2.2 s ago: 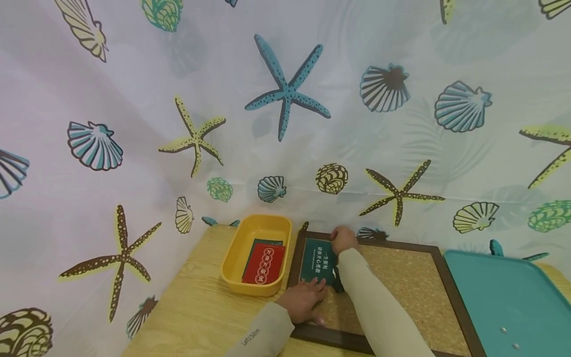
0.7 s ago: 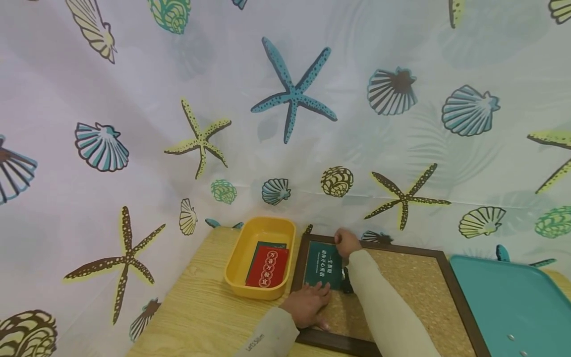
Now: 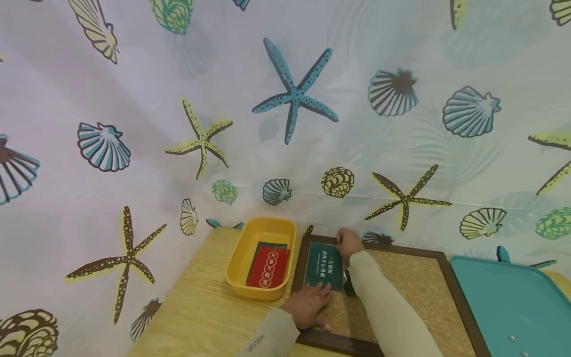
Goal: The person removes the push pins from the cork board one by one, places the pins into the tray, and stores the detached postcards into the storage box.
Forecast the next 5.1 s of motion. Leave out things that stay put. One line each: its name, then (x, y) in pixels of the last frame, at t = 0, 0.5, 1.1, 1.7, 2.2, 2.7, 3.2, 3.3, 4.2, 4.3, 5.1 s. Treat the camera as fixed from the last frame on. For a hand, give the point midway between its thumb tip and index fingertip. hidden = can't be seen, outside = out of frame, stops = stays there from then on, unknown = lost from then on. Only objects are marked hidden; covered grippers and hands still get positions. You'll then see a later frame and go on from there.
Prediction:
small push pin: hidden hidden hidden hidden hidden hidden (348, 237) (348, 237) (371, 245) (382, 254) (464, 302)
right hand: (337, 242) (337, 242) (337, 241) (337, 240) (340, 239) (343, 237) (346, 236) (347, 236) (368, 247) (378, 251) (457, 292)

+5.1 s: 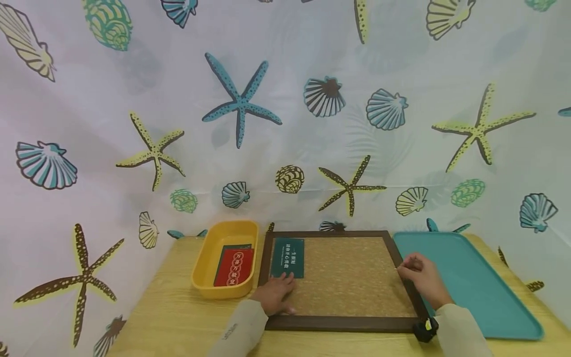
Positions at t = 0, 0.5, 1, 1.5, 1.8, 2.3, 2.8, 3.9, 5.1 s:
small push pin: (398, 268) (432, 287) (446, 295) (448, 298) (448, 298) (446, 296) hidden (451, 302) (451, 302)
right hand: (395, 261) (428, 278) (441, 287) (443, 289) (442, 289) (440, 288) (434, 282) (372, 254) (302, 277)

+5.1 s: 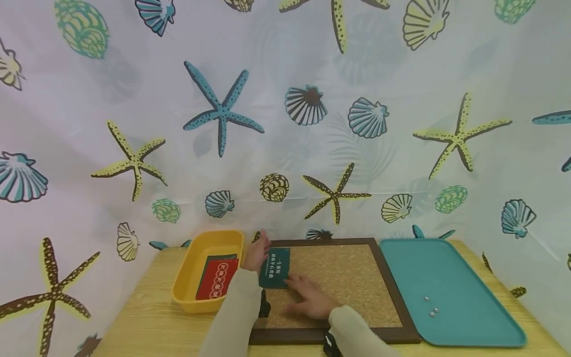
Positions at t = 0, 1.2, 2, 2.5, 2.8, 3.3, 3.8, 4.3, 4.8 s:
dark green postcard with white lettering: (275, 268) (275, 268) (275, 268) (278, 267) (278, 266) (279, 265) (280, 258) (278, 259) (255, 244)
left hand: (269, 232) (268, 237) (270, 237) (270, 239) (270, 239) (274, 242) (275, 249) (272, 250) (246, 237)

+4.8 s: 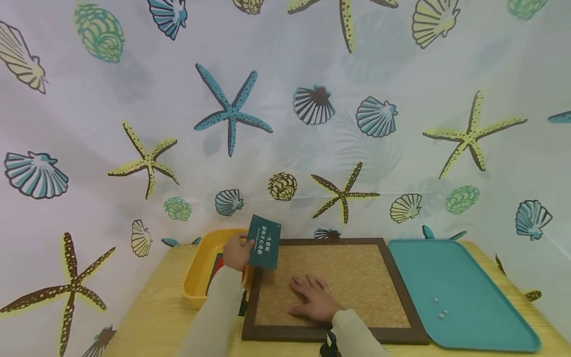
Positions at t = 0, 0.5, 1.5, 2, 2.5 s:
dark green postcard with white lettering: (263, 242) (230, 250) (229, 271) stops
left hand: (254, 236) (219, 242) (217, 259) (217, 257) unknown

